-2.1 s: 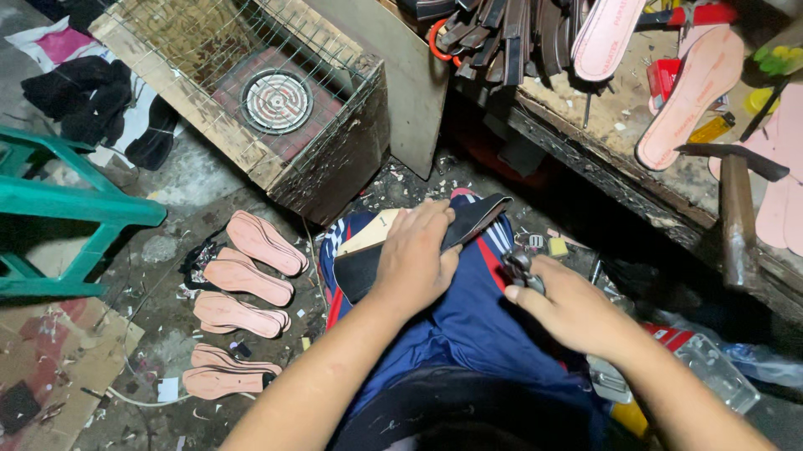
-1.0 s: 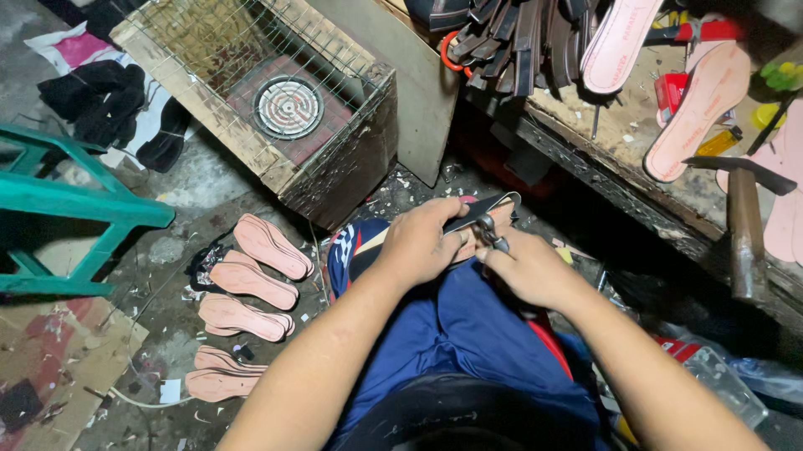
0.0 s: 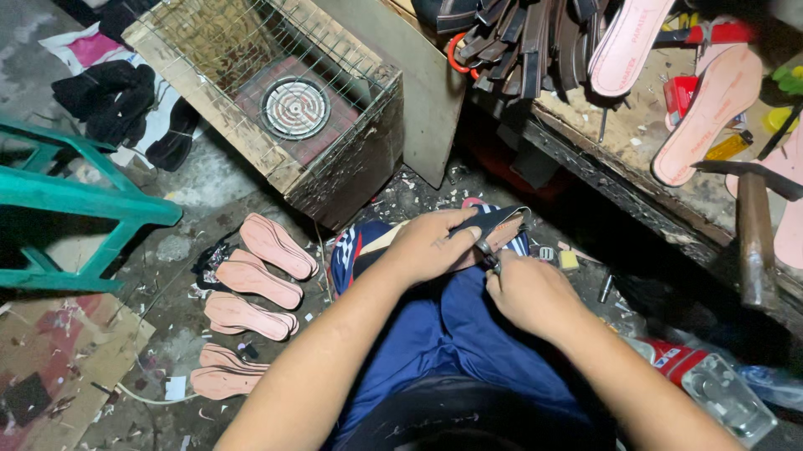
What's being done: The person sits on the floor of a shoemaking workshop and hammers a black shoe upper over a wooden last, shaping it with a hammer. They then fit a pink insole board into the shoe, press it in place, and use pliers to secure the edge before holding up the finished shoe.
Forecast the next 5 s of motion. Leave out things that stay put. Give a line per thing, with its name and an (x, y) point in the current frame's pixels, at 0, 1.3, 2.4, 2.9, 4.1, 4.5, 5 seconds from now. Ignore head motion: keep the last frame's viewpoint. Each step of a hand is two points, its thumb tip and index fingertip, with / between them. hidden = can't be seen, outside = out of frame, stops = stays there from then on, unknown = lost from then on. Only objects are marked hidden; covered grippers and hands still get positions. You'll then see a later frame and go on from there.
black shoe upper with pink insole on a wooden last: (445, 241) (470, 232) (474, 251) (401, 240) (418, 257) stops
metal lasting pliers: (489, 257) (565, 227) (516, 308) (387, 267) (430, 318) (408, 295) (402, 305)
left hand: (474, 238)/(475, 216) (474, 238)/(470, 190) (468, 293)/(471, 247) (360, 269)/(350, 246) (378, 330)/(393, 287) (365, 304)/(371, 261) (377, 292)/(377, 258)
right hand: (491, 277)/(508, 273) (523, 245)/(538, 218) (488, 316)/(484, 317) (388, 289)/(398, 266) (439, 347)/(433, 303) (402, 305)/(419, 296) (417, 336)/(431, 318)

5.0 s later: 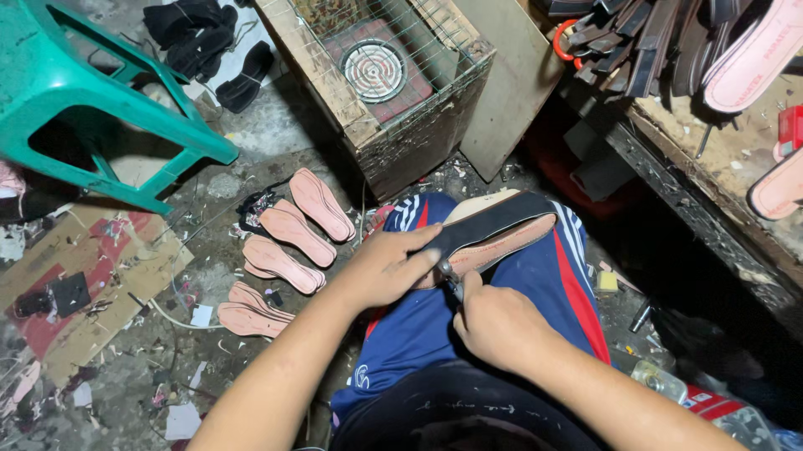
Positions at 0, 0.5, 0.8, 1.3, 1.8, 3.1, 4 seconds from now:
black shoe upper with pink insole on a wooden last: (477, 233) (483, 230) (480, 233) (408, 236) (514, 226) (517, 262) (537, 244)
metal lasting pliers: (452, 281) (470, 277) (447, 275) (531, 233) (606, 198) (621, 275) (602, 251)
left hand: (433, 261)/(437, 229) (439, 262)/(440, 222) (428, 282)/(435, 222) (403, 221)/(378, 173) (511, 257)/(502, 191) (563, 289)/(591, 233) (581, 251)/(580, 230)
right hand: (461, 313)/(478, 299) (467, 302)/(475, 274) (455, 294)/(463, 273) (488, 262)/(507, 227) (562, 226)/(587, 214) (611, 305)/(640, 293) (591, 266)/(591, 251)

